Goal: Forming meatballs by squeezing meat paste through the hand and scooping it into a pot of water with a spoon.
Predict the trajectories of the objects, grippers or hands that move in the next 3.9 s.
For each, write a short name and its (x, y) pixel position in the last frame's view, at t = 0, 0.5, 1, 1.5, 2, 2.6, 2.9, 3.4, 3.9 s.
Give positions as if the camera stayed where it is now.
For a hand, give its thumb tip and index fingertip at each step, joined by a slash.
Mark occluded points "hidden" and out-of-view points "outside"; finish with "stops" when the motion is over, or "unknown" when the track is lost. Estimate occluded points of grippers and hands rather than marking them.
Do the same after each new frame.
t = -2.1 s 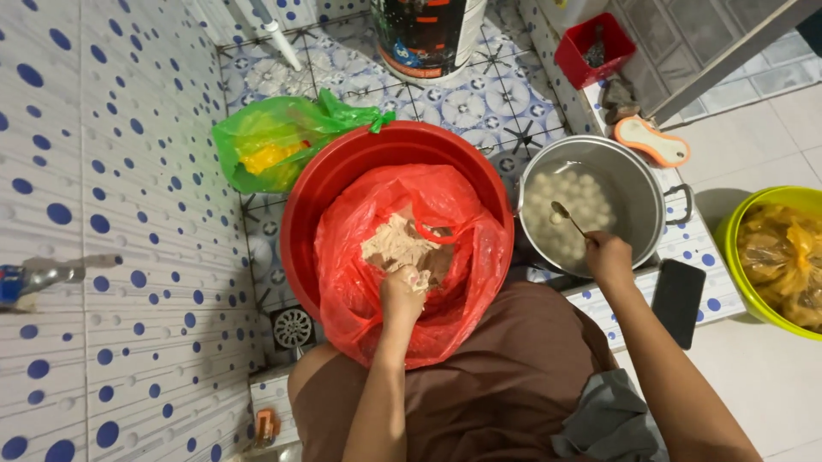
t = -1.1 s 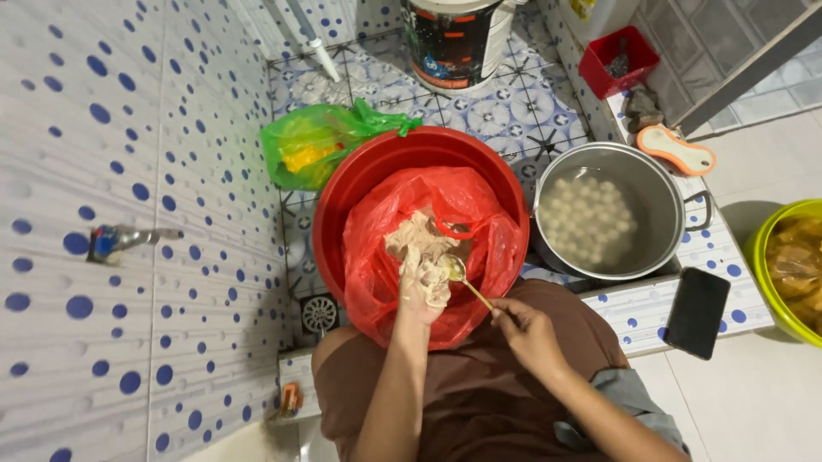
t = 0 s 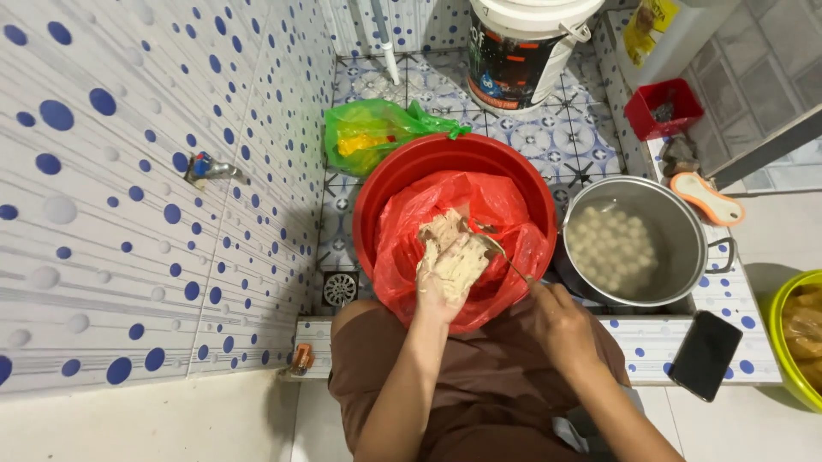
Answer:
metal spoon: (506, 259) (481, 310) (485, 289) (503, 296) (502, 297) (540, 265) (549, 263) (549, 266) (580, 261)
small lump of meat paste: (457, 264) (458, 270) (459, 274) (473, 279) (477, 298) (470, 254) (479, 244) (477, 254) (479, 262)
left hand: (428, 241)/(465, 235) (424, 247)/(467, 235) (431, 248)/(474, 236) (438, 243)/(489, 256) (485, 266)/(486, 292) (488, 254)/(484, 238) (515, 252)/(492, 241) (497, 264)/(493, 247) (495, 263)/(490, 248)
right hand: (541, 303)/(527, 281) (520, 352)/(499, 326) (523, 327)/(499, 303) (528, 320)/(519, 308) (547, 320)/(537, 302) (578, 307)/(570, 290) (584, 306)/(578, 291) (583, 307)/(577, 291) (593, 304)/(583, 293)

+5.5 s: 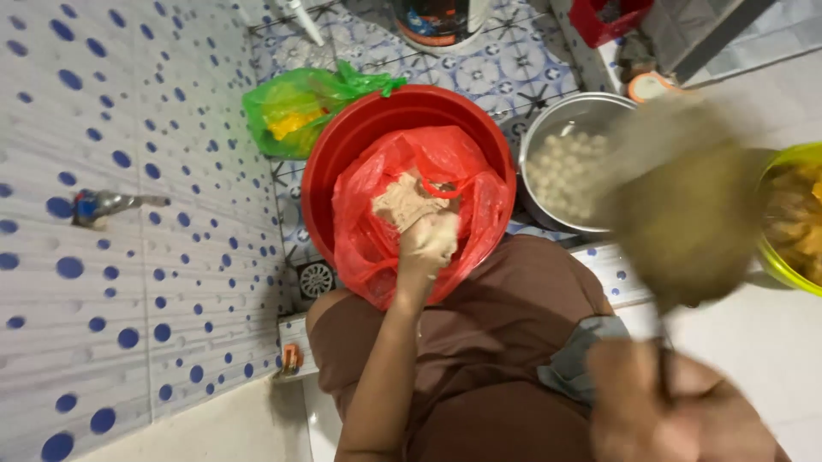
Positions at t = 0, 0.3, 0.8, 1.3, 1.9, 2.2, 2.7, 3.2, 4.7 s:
metal spoon: (668, 276) (557, 184) (501, 210) (465, 225) (454, 236) (469, 235) (593, 173) (598, 159) (429, 273)
small lump of meat paste: (438, 236) (439, 236) (437, 234) (434, 229) (437, 228) (448, 221) (580, 158) hidden hidden
left hand: (451, 219)/(450, 230) (472, 237)/(451, 240) (457, 228)/(452, 217) (464, 231)/(452, 230) (452, 230)/(449, 229) (443, 224)/(442, 224) (455, 232)/(439, 226) (451, 230)/(440, 225) (365, 225)/(416, 204)
right hand: (645, 360)/(687, 382) (576, 262)/(560, 256) (540, 251)/(532, 245) (506, 255)/(502, 245) (487, 261)/(474, 253) (503, 253)/(497, 249) (612, 191)/(607, 185) (614, 180)/(609, 175) (474, 301)/(454, 284)

